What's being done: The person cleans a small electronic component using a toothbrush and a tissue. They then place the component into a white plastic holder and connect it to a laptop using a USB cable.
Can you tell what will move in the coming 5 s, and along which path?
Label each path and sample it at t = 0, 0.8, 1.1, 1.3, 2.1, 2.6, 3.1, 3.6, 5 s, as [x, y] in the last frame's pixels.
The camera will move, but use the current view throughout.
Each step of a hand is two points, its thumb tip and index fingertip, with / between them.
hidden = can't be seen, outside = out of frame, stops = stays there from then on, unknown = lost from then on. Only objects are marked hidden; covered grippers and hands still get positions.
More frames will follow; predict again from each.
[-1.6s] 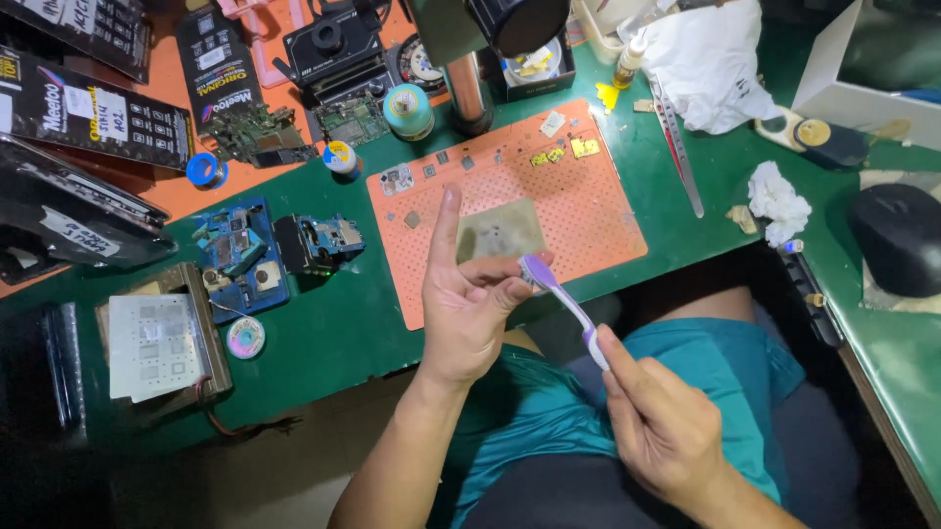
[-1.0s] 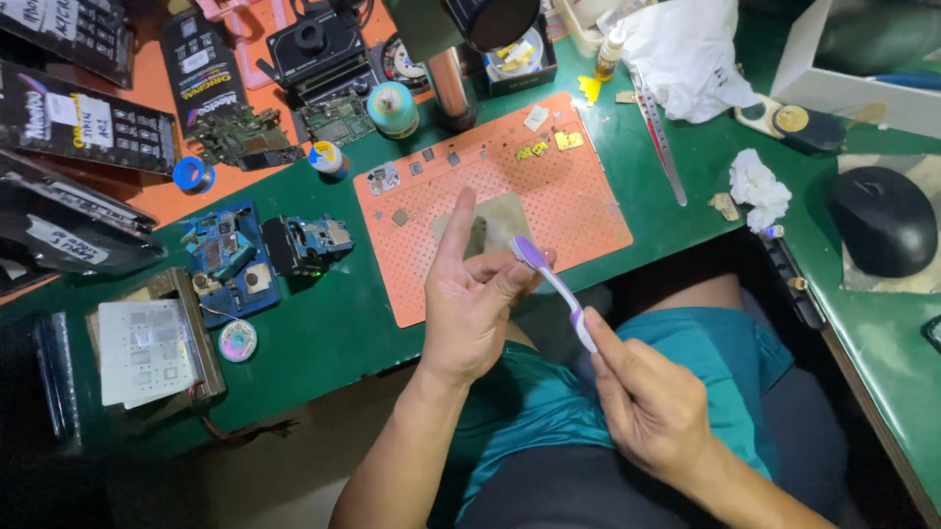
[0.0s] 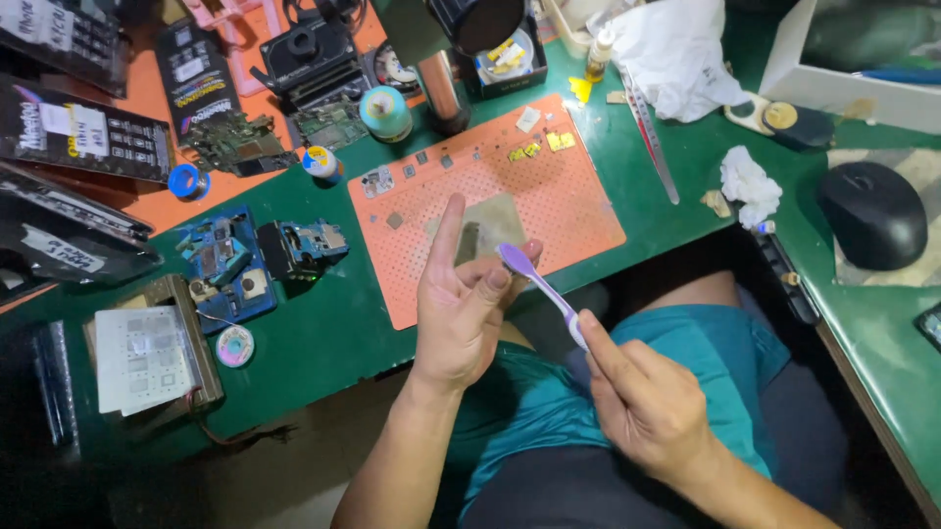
purple and white toothbrush: [576, 323] [576, 221] [567, 237] [566, 317] [795, 208] stops
small black chip: [511, 270] [544, 283] [537, 292] [490, 270] [481, 258] [501, 277] hidden hidden hidden
white tissue: [672, 56] [672, 56] [672, 56] [672, 56] [672, 56] [716, 18] [589, 321] [639, 513] [713, 350]
left hand: [500, 271]/[453, 204] [547, 301]/[442, 208] [551, 308]/[457, 215] [479, 276]/[420, 205] [483, 268]/[378, 222] [505, 288]/[404, 239] [564, 357]/[509, 253] [623, 484]/[608, 456] [726, 332]/[732, 318]
right hand: [595, 360]/[588, 318] [559, 274]/[556, 290] [554, 289]/[546, 307] [591, 361]/[573, 311] [818, 232]/[821, 232] [775, 37]/[782, 41] [584, 415]/[589, 393] [661, 521]/[666, 514] [875, 321]/[853, 260]

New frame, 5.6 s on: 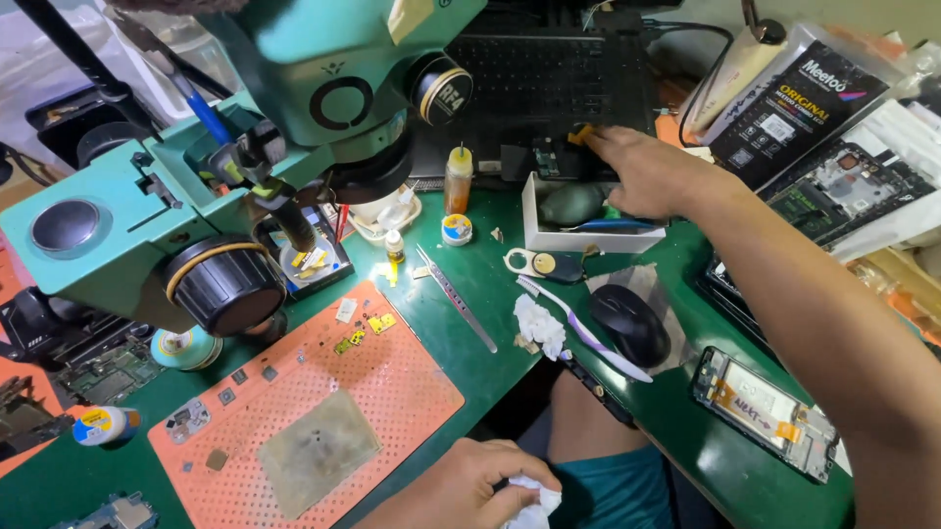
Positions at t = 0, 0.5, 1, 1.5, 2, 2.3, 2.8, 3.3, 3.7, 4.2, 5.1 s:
white tissue: [532, 503] [530, 513] [538, 518] [527, 492] [521, 460] [528, 477] [527, 453] [525, 455] [529, 438] [537, 449] [534, 456]
black phone frame with orange flex cable: [585, 157] [589, 157] [582, 196] [575, 234] stops
left hand: [533, 488]/[557, 492] [539, 511]/[554, 514] [543, 518]/[554, 520] [535, 469]/[538, 457] [512, 452]/[501, 435] [519, 460]/[512, 448] [508, 442]/[504, 423] [513, 442]/[511, 426] [511, 442]/[519, 408] [517, 445]/[518, 416] [513, 450]/[524, 426]
right hand: [614, 192]/[579, 130] [627, 175]/[605, 143] [607, 237]/[600, 188] [601, 332]/[600, 290] [539, 465]/[547, 433] [542, 466]/[546, 435] [561, 454]/[556, 391] [545, 456]/[544, 430] [540, 464]/[543, 419] [557, 452]/[544, 416] [540, 458]/[536, 434]

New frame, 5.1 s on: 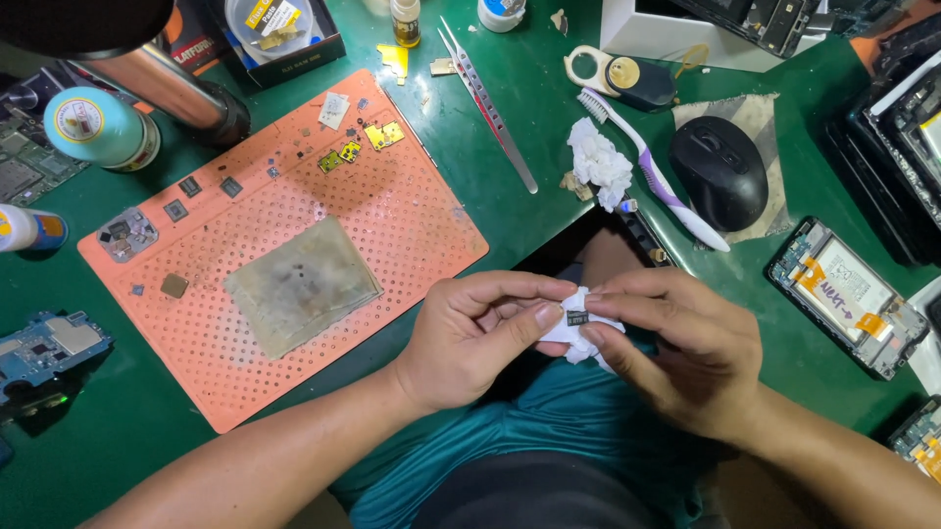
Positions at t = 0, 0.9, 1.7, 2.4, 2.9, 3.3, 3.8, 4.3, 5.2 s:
small black chip: [576, 317] [585, 328] [583, 330] [585, 354] [568, 336] [549, 316] [471, 290] [395, 264] [384, 274]
white tissue: [582, 329] [569, 331] [579, 332] [590, 328] [604, 324] [744, 167] hidden hidden hidden
cream and black folding magnifier: [622, 75] [622, 75] [622, 75] [622, 75] [622, 75] [622, 75] [635, 69] [552, 293] [537, 338]
left hand: [554, 319]/[571, 291] [568, 351]/[564, 294] [571, 346]/[575, 316] [572, 347]/[585, 334] [559, 325]/[570, 323] [540, 343]/[560, 292] outside [410, 279]/[386, 247] [395, 287]/[377, 257]
right hand: [589, 333]/[591, 304] [601, 346]/[597, 314] [591, 348]/[598, 318] [592, 355]/[575, 326] [614, 326]/[624, 320] [695, 144]/[687, 112] [657, 105]/[675, 54] [551, 315]/[522, 285] [536, 358]/[506, 323]

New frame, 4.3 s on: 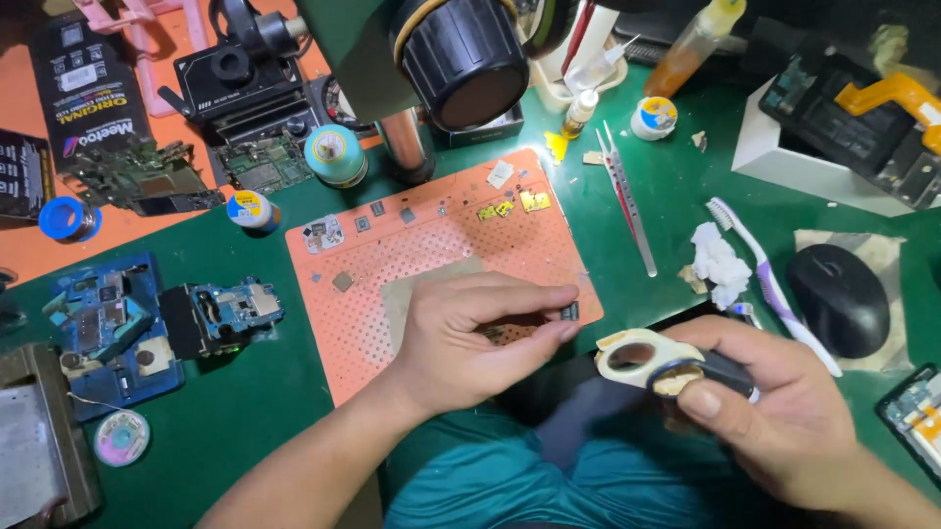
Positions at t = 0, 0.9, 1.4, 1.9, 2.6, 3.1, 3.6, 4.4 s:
small black chip: [569, 312] [559, 317] [559, 311] [558, 306] [544, 274] [532, 272] [558, 304] [543, 306]
black phone frame with orange flex cable: [860, 115] [860, 115] [860, 115] [860, 115] [860, 115] [902, 117] [852, 122] [820, 125]
cream and black folding magnifier: [676, 370] [655, 399] [656, 403] [650, 392] [787, 195] [780, 205] stops
left hand: [575, 326]/[569, 296] [563, 329]/[560, 302] [556, 323]/[565, 305] [546, 321]/[558, 292] [542, 295]/[538, 260] [530, 290]/[527, 263] [558, 322]/[557, 291] [550, 319]/[540, 286]
right hand: [686, 387]/[651, 356] [673, 420]/[640, 385] [670, 424]/[637, 383] [657, 411]/[631, 383] [780, 205]/[801, 207] [871, 180]/outside [897, 207]/outside outside

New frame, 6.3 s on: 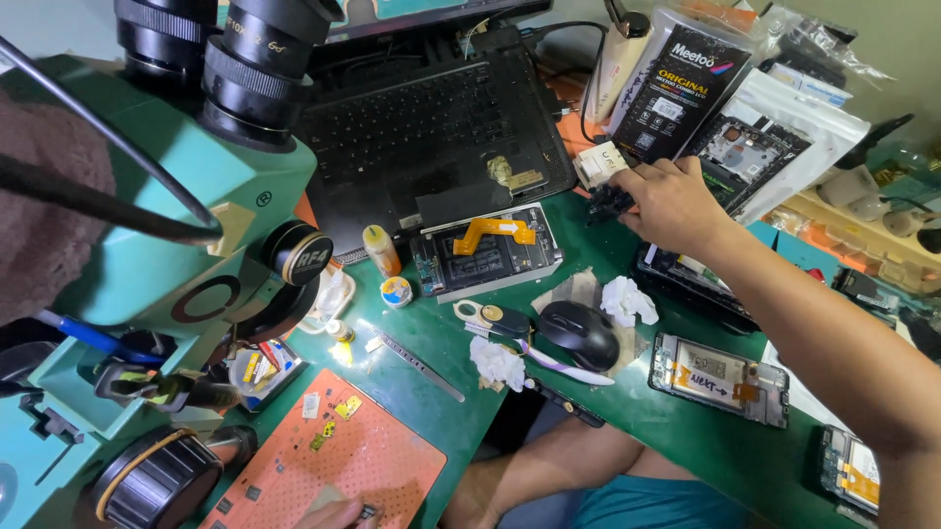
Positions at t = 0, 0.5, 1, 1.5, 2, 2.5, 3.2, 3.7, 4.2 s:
small black chip: hidden hidden [379, 510] [382, 515] [374, 517] [355, 526] [381, 513] [429, 463] [460, 442]
white plastic chip holder: [600, 165] [600, 165] [600, 165] [604, 169] [613, 165] [468, 443] [445, 418] stops
dark blue-green circuit board: [609, 201] [605, 212] [559, 198] stops
right hand: [626, 221]/[623, 185] [617, 219]/[602, 188] [577, 219]/[564, 185] [637, 170]/[601, 135] [608, 194]/[600, 139] [503, 477]/[432, 471] [453, 445]/[446, 430] [465, 388]/[449, 370] [472, 445]/[460, 430]

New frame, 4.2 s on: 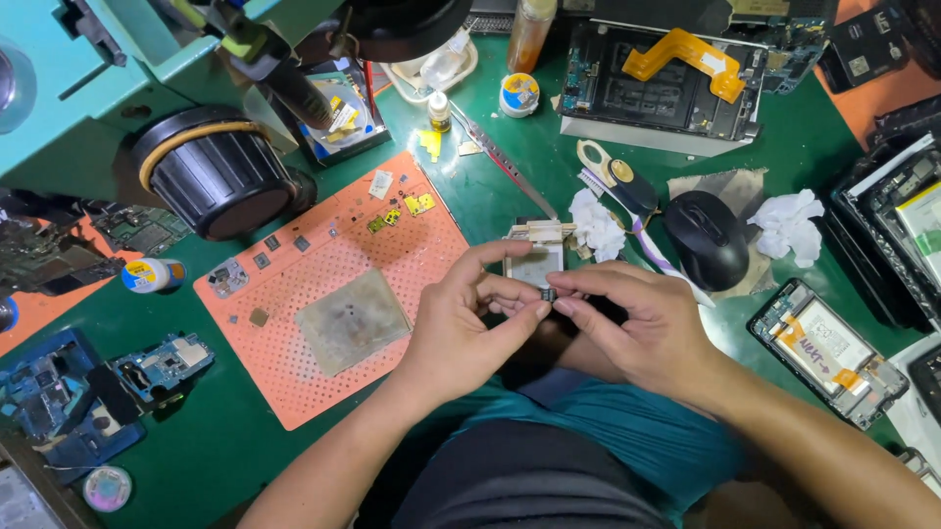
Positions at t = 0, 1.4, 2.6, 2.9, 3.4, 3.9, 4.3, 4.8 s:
small black chip: [547, 294] hidden [539, 266] stops
left hand: [544, 312]/[531, 249] [518, 301]/[496, 208] [518, 304]/[492, 207] [517, 303]/[491, 205] [489, 275]/[492, 231] [483, 262]/[486, 241] [517, 277]/[504, 261] [509, 276]/[497, 239]
right hand: [561, 303]/[555, 282] [559, 269]/[550, 265] [549, 305]/[548, 264] [556, 307]/[550, 264] [560, 306]/[543, 275] [556, 306]/[539, 273] [550, 279]/[549, 270] [549, 288]/[546, 267]

